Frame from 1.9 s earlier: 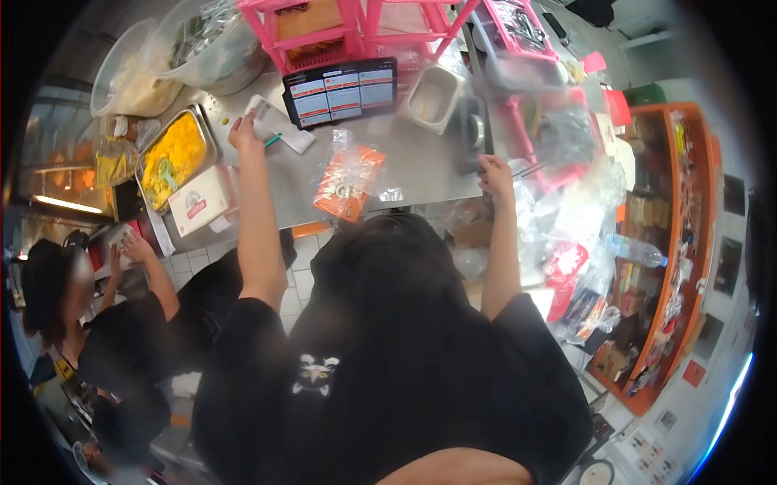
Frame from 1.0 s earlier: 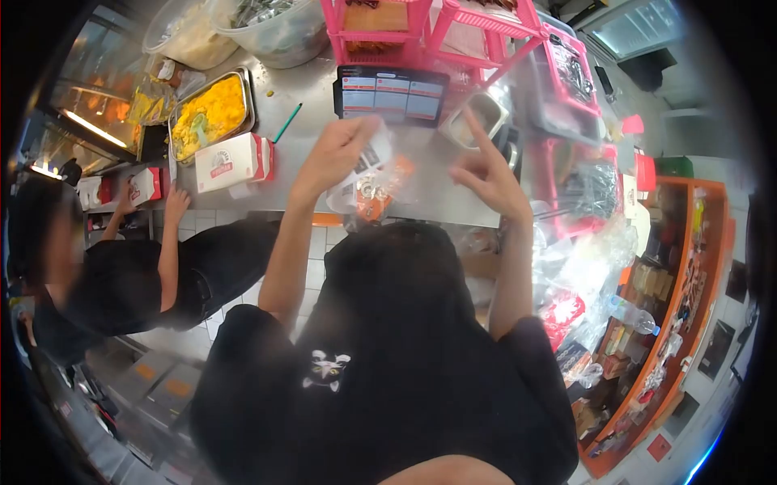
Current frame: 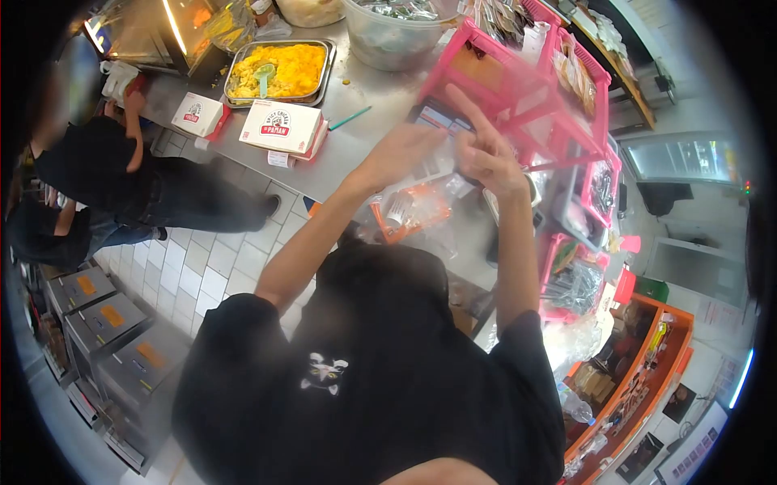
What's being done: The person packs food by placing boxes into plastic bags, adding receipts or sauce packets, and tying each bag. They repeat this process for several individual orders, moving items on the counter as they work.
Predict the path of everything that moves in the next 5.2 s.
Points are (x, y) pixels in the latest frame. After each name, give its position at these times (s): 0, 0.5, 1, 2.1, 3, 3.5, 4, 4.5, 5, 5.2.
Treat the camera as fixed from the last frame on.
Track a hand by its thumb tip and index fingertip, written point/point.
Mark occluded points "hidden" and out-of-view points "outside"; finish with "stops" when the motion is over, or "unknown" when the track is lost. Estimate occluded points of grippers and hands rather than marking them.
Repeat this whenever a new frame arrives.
orange food box in tied clear bag: (410, 210) (410, 210) (410, 210) (410, 210) (429, 207) (437, 210) (543, 364) (514, 429) (507, 433) (507, 433)
white paper receipt: (435, 158) (417, 151) (399, 205) (425, 207) (423, 204) (413, 206) hidden hidden hidden hidden
left hand: (441, 135)/(448, 151) (418, 163)/(414, 158) (373, 220)/(369, 222) (399, 238)/(393, 238) (394, 236)/(391, 234) (385, 193)/(384, 187) (461, 311)/(471, 295) (387, 281)/(385, 274) (375, 257)/(370, 253) (310, 184)/(304, 183)
right hand: (470, 160)/(453, 97) (450, 148)/(449, 138) (446, 176)/(449, 175) (513, 267)/(507, 266) (421, 223)/(435, 233) (423, 207)/(432, 193) (539, 387)/(533, 381) (499, 405)/(499, 409) (440, 421)/(445, 415) (493, 444)/(498, 447)

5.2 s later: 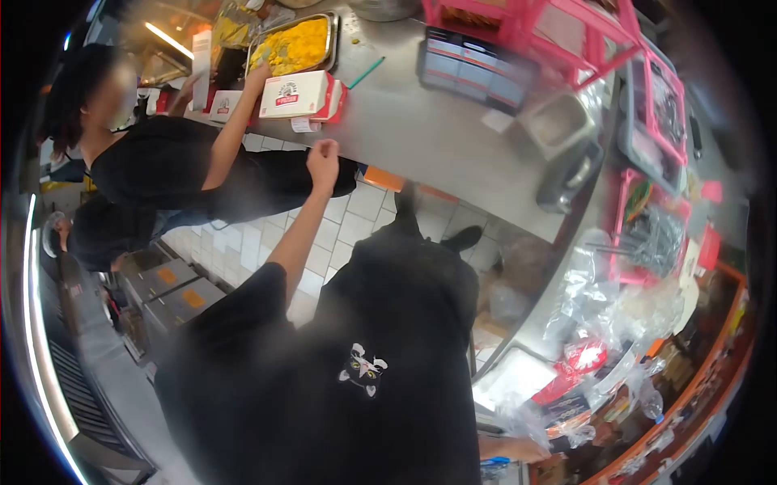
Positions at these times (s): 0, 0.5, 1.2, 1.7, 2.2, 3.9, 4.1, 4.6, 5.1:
clear plastic bag: (524, 424) (354, 139) (216, 152) (309, 132) (299, 128) (420, 60) (404, 157) (405, 139) (444, 150)
white paper receipt: (305, 125) (304, 141) (306, 128) stops
left hand: (336, 143)/(332, 144) (301, 135)/(296, 129) (305, 179)/(310, 137) (332, 150)/(343, 152) (364, 142)/(365, 142) (382, 129)/(395, 109) (367, 173)/(371, 153) (407, 122)/(403, 123) (441, 164)/(460, 143)
right hand: (546, 434)/(551, 437) (440, 180)/(438, 181) (336, 135)/(330, 139) (513, 104)/(504, 104) (441, 161)/(454, 160) (542, 174)/(562, 155) (502, 214)/(511, 209) (505, 164)/(530, 156) (482, 161)/(482, 133)

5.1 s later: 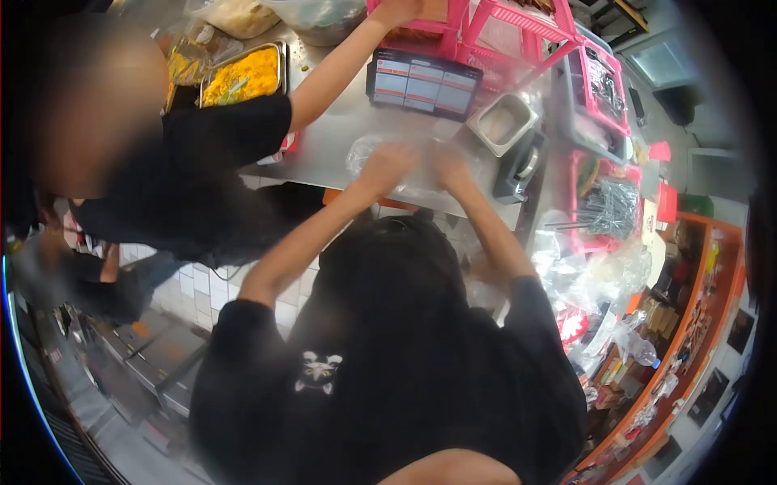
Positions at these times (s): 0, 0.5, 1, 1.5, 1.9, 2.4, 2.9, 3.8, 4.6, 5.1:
clear plastic bag: (407, 164) (410, 149) (307, 133) (307, 133) (391, 148) (417, 159) (422, 166) stops
white and red food box: (287, 145) (264, 136) (244, 128) (419, 131) (413, 157) (425, 159) (428, 160) (429, 161) (437, 161) (437, 161)
white and red food box: hidden hidden hidden (268, 130) (268, 130) (268, 130) (268, 130) (268, 130) (290, 137) (292, 136)
white paper receipt: (266, 159) (266, 159) (272, 165) (337, 125) stops
left hand: (400, 177)/(415, 155) (342, 145)/(333, 136) (261, 156)/(252, 154) (336, 132)/(333, 121) (384, 155)/(380, 140) (421, 188)/(424, 166) (426, 174)/(435, 159) (428, 176)/(430, 150) (295, 160)/(275, 134) (303, 151)/(277, 132)
right hand: (437, 168)/(433, 142) (422, 170)/(423, 150) (252, 149)/(233, 111) (419, 159)/(403, 99) (427, 181)/(423, 136) (522, 185)/(519, 190) (496, 206)/(494, 211) (429, 186)/(448, 184) (534, 189)/(536, 188) (519, 215)/(523, 217)

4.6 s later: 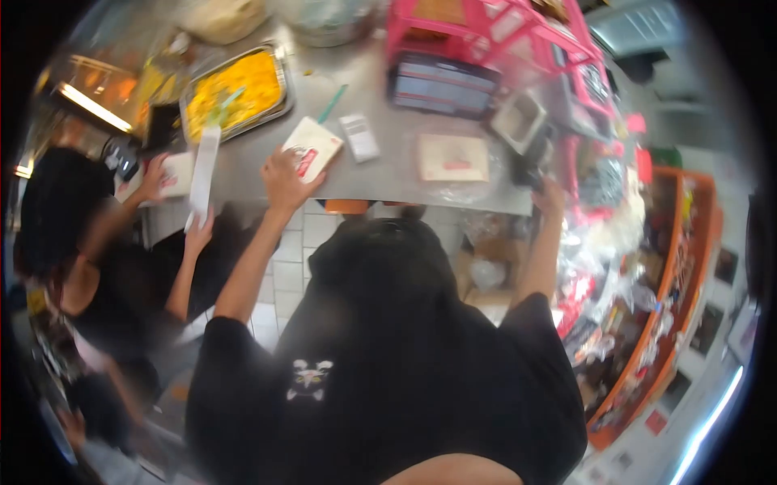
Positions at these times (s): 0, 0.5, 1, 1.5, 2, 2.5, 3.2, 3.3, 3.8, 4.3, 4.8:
white and red food box: (310, 150) (313, 149) (308, 147) (310, 151) (445, 152) (463, 160) stops
white paper receipt: (359, 137) (359, 137) (359, 137) (359, 137) (359, 137) (362, 136) (352, 109) (348, 122) (373, 122) stops
left hand: (321, 175)/(294, 149) (330, 165)/(296, 147) (329, 161)/(286, 148) (327, 160)/(282, 141) (438, 180)/(455, 129) (366, 143)/(352, 141) (348, 111)/(349, 108) (353, 123)/(355, 124) (363, 159)/(357, 159) (583, 138)/(577, 131) (586, 130)/(580, 123)
right hand: (542, 176)/(541, 173) (527, 199)/(529, 200) (324, 160)/(339, 152) (334, 165)/(349, 162) (501, 182)/(500, 184) (543, 157)/(538, 155) (496, 133)/(493, 123) (544, 126)/(540, 120) (583, 110)/(592, 109) (594, 128)/(595, 127) (595, 132)/(597, 131)

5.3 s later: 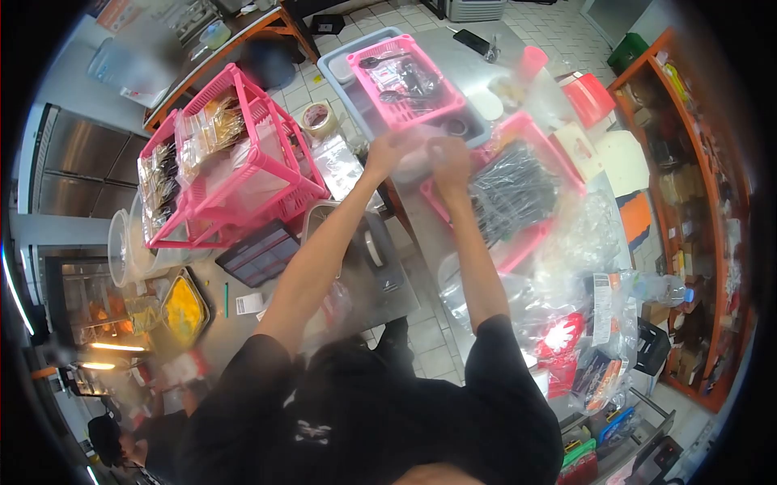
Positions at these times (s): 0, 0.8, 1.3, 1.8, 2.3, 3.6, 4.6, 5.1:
clear plastic bag: (315, 310) (315, 310) hidden hidden hidden (272, 346) (184, 324) (211, 344)
white and red food box: (288, 319) (288, 319) (288, 319) (279, 317) (285, 324) (250, 357) (175, 327) (200, 347)
thin pale pink packet: (418, 148) (410, 144) (360, 193) (334, 272) hidden hidden hidden hidden
left hand: (415, 141)/(411, 136) (395, 126)/(395, 128) (326, 204)/(332, 199) (292, 342)/(261, 304) (275, 327)/(246, 303) (273, 359)/(248, 327) (160, 335)/(146, 315) (189, 352)/(182, 339)
right hand: (432, 149)/(434, 144) (434, 142)/(433, 143) (337, 222)/(337, 179) (318, 304)/(321, 292) (330, 285)/(346, 275) (221, 356)/(230, 361) (268, 335)/(268, 318) (269, 298)/(271, 270)

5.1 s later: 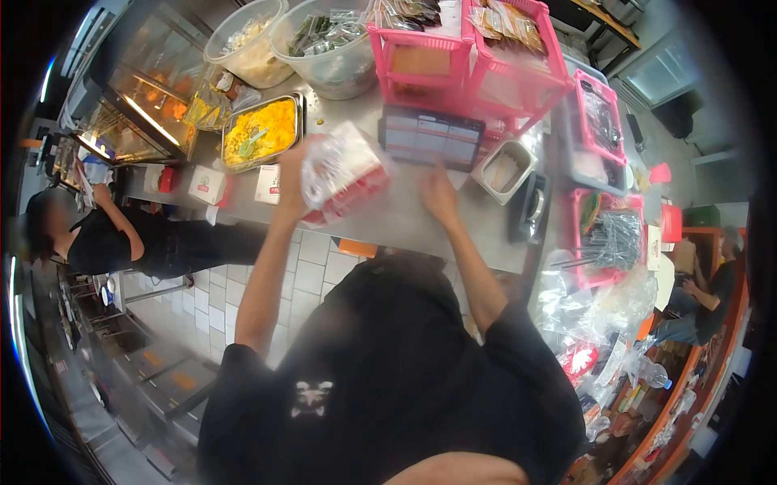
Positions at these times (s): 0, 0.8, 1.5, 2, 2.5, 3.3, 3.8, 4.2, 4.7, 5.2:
clear plastic bag: (340, 173) (424, 220) (416, 217) (416, 217) (418, 212) (417, 212) (419, 209) (419, 208) (413, 206) (414, 214)
white and red food box: (345, 165) (430, 210) (423, 211) (423, 206) (424, 208) (422, 207) (424, 207) (424, 208) (416, 211) (414, 214)
white paper receipt: (367, 169) (367, 169) (367, 169) (367, 169) (367, 169) (367, 169) (367, 169) (367, 169) (367, 169) (344, 142)
left hand: (325, 160)/(331, 141) (425, 218)/(439, 201) (425, 223)/(414, 220) (412, 223)/(417, 212) (416, 215)/(415, 221) (417, 215)/(415, 217) (417, 214)/(414, 214) (415, 212)/(415, 211) (388, 192)/(389, 183) (345, 147)/(339, 143)
right hand: (420, 177)/(437, 156) (500, 157)/(500, 160) (518, 158)/(521, 159) (437, 217)/(433, 211) (426, 221)/(426, 228) (420, 217)/(421, 219) (422, 222)/(423, 225) (421, 221)/(425, 221) (465, 203)/(471, 202) (536, 236)/(538, 233)

